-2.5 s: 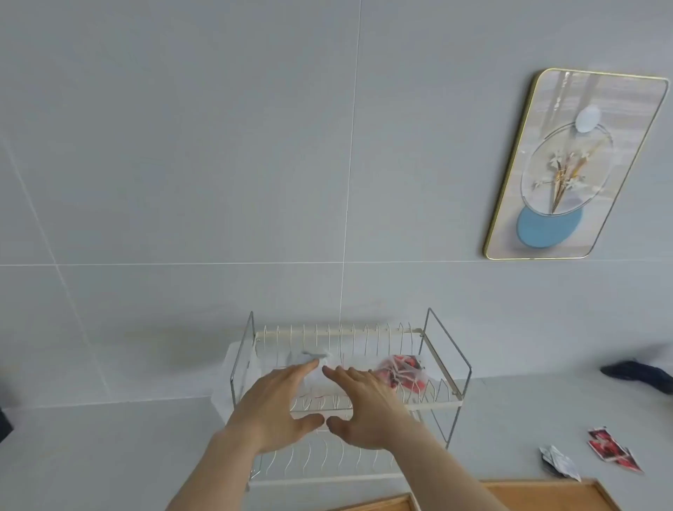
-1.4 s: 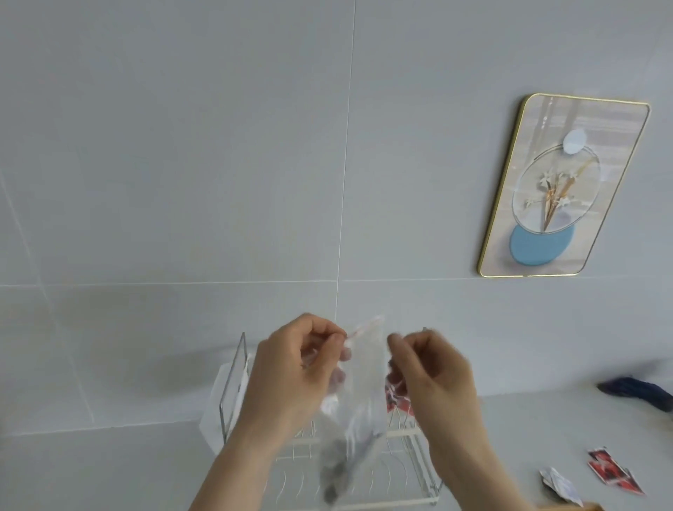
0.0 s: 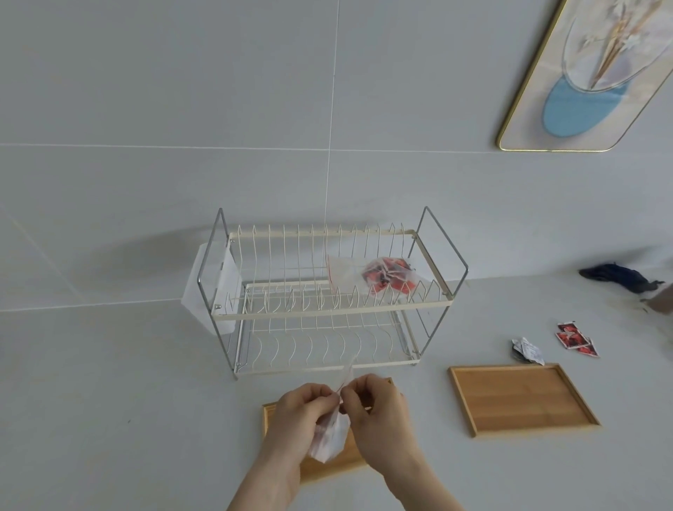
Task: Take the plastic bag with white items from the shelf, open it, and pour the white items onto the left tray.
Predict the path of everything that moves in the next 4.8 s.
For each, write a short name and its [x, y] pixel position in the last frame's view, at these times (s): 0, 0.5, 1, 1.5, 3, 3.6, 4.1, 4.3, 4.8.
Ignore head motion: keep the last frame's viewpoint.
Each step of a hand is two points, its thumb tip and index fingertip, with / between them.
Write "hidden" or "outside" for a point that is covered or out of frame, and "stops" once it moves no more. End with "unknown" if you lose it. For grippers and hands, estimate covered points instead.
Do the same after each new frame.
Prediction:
clear zip plastic bag: [333, 424] [330, 426] [377, 410] [336, 361] [354, 396] [361, 386] [353, 371] [342, 379] [258, 417]
bunch of white and green packets: [329, 440] [333, 435] [371, 421] [353, 399] [351, 409] [335, 428] stops
left hand: [335, 402]/[340, 409] [289, 397]/[292, 403] [377, 451]/[376, 387] [365, 396]/[354, 381] [315, 391]/[319, 394] [323, 389]/[324, 391] [337, 401]/[306, 362] [317, 404]/[313, 402] [214, 444]/[217, 456]
right hand: [347, 393]/[344, 406] [370, 403]/[378, 413] [392, 345]/[398, 359] [352, 416]/[354, 393] [401, 378]/[385, 368] [407, 363]/[396, 362] [419, 352]/[403, 353] [393, 372]/[387, 367] [317, 420]/[318, 406]

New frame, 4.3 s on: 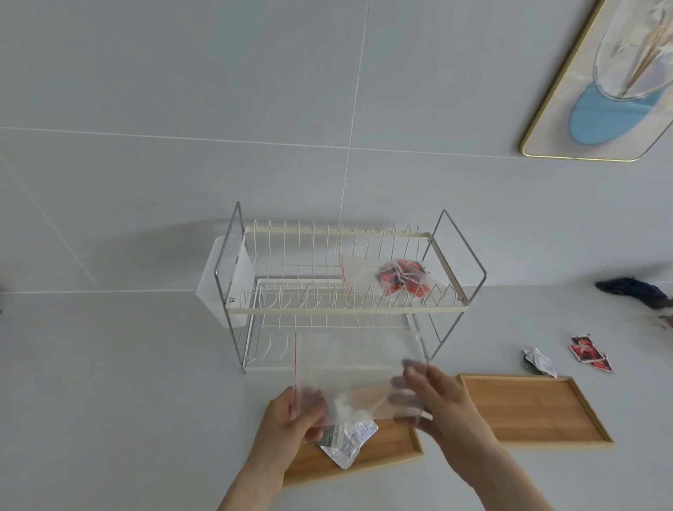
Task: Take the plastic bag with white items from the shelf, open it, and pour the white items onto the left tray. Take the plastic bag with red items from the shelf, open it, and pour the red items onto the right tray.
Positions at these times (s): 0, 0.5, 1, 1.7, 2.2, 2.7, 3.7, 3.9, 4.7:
clear zip plastic bag: [355, 379] [264, 413] [160, 456] [142, 472] stops
clear zip plastic bag: [387, 277] [387, 277] [387, 277] [387, 277] [387, 277] [381, 275] [434, 346] [421, 415] [401, 432]
bunch of red packets: [404, 278] [404, 278] [404, 278] [404, 278] [404, 278] [408, 269] [429, 382] [410, 445] hidden
left hand: [327, 403]/[322, 401] [223, 436]/[226, 448] [117, 503]/outside [261, 392]/[261, 383] [362, 255]/[360, 245] [344, 285]/[342, 286] [447, 272]/[457, 291] [440, 363]/[446, 379] [387, 418]/[381, 435]
right hand: [406, 376]/[400, 370] [325, 419]/[326, 405] [247, 443]/[246, 423] [296, 406]/[297, 395] [407, 257]/[400, 245] [392, 275]/[378, 271] [452, 279]/[434, 286] [445, 369]/[423, 374] [413, 433]/[410, 449]

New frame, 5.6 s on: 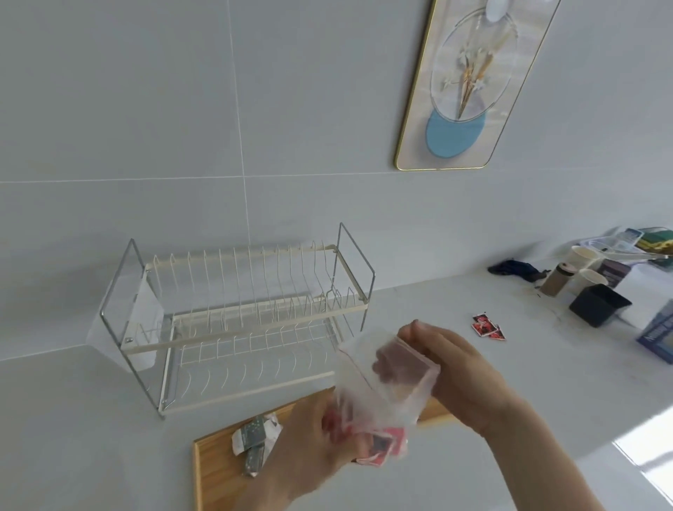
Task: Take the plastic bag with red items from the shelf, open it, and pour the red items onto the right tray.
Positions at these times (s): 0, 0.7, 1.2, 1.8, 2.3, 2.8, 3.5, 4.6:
clear zip plastic bag: [381, 395] [428, 357] [486, 347] [494, 346] [496, 339] [499, 331] [509, 301] [288, 381]
bunch of red packets: [373, 440] [443, 385] [490, 355] [468, 373] [461, 378] [459, 380] [456, 373] [456, 373]
left hand: [378, 443]/[359, 418] [461, 381]/[432, 370] [465, 349]/[442, 316] [455, 354]/[465, 349] [458, 350]/[465, 348] [459, 346]/[463, 344] [481, 315]/[442, 310] [242, 416]/[238, 424]
right hand: [410, 324]/[396, 351] [452, 407]/[446, 398] [519, 355]/[532, 351] [515, 341]/[517, 339] [519, 331]/[517, 326] [522, 319]/[520, 316] [538, 298]/[536, 295] [333, 400]/[330, 393]

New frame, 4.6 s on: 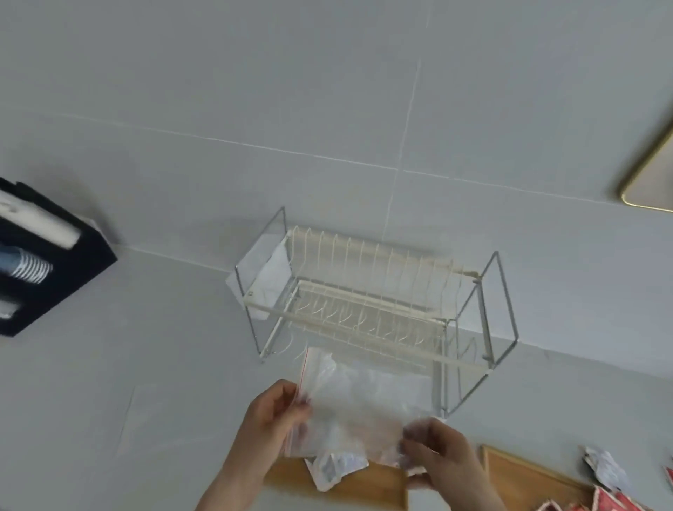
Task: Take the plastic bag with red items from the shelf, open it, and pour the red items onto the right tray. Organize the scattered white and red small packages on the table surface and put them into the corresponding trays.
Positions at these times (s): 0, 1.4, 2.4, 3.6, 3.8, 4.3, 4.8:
clear zip plastic bag: [363, 409] [172, 421] stops
small bunch of white and green packets: [605, 468] [605, 468] [605, 468] [572, 450] [503, 454] [337, 440] [343, 451]
left hand: [309, 414]/[302, 420] [298, 423]/[303, 401] [611, 468]/[587, 443] [550, 421]/[559, 420] [480, 438]/[483, 431] [308, 441]/[316, 429] [312, 461]/[320, 435]
right hand: [405, 452]/[405, 444] [357, 459]/[363, 436] [642, 480]/[640, 467] [605, 469]/[622, 467] [552, 475]/[568, 464] [369, 466]/[365, 453] [329, 493]/[338, 454]

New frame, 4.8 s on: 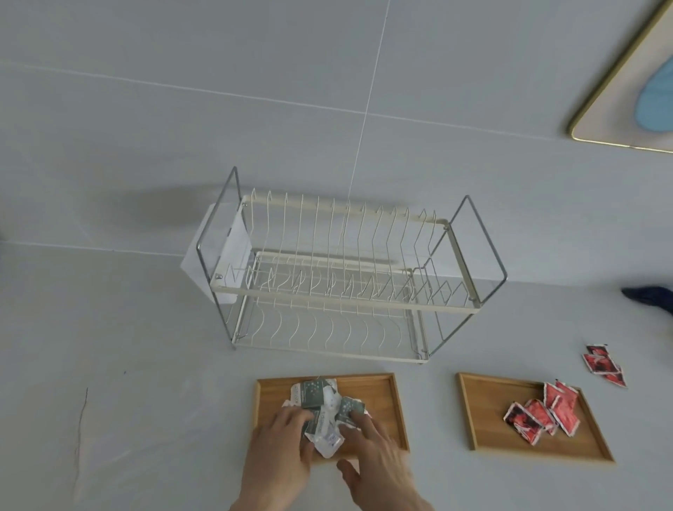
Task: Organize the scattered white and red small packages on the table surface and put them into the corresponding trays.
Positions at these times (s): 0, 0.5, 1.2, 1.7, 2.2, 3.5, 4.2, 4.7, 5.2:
small bunch of white and green packets: [339, 414] [360, 414] stops
small bunch of red and black packets: [604, 365] [604, 365] [604, 365] [596, 360] [625, 377] [579, 419] [575, 414] stops
left hand: [315, 435]/[317, 406] [369, 407]/[368, 389] [604, 407]/[595, 379] [605, 437]/[598, 413] [647, 371]/[614, 353] [589, 441]/[582, 399] [426, 418]/[407, 371] [144, 445]/[123, 428] [89, 450]/[47, 475]
right hand: [337, 458]/[336, 419] [417, 423]/[412, 419] [642, 395]/[640, 393] [598, 363]/[607, 343] [624, 370]/[626, 357] [597, 426]/[589, 399] [483, 426]/[489, 388] [243, 421]/[245, 401] [162, 483]/[163, 430]

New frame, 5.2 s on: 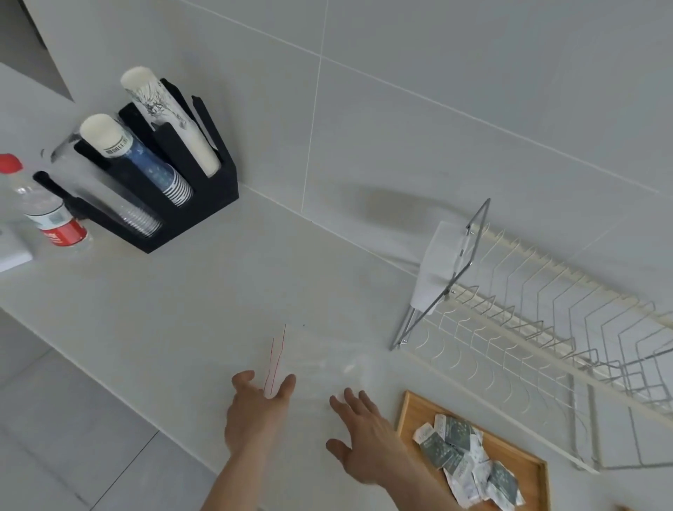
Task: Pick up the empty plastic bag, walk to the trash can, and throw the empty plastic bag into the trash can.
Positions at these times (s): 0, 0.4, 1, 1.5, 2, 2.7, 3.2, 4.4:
clear zip plastic bag: [321, 371] [347, 376] [555, 399] outside outside hidden outside outside
clear zip plastic bag: [326, 367] [350, 372] [558, 396] outside outside hidden outside outside
left hand: [290, 378]/[251, 378] [310, 377]/[313, 365] [513, 390]/[498, 375] outside outside outside outside outside
right hand: [329, 437]/[333, 391] [368, 402]/[378, 387] [592, 454]/[583, 439] outside outside unknown

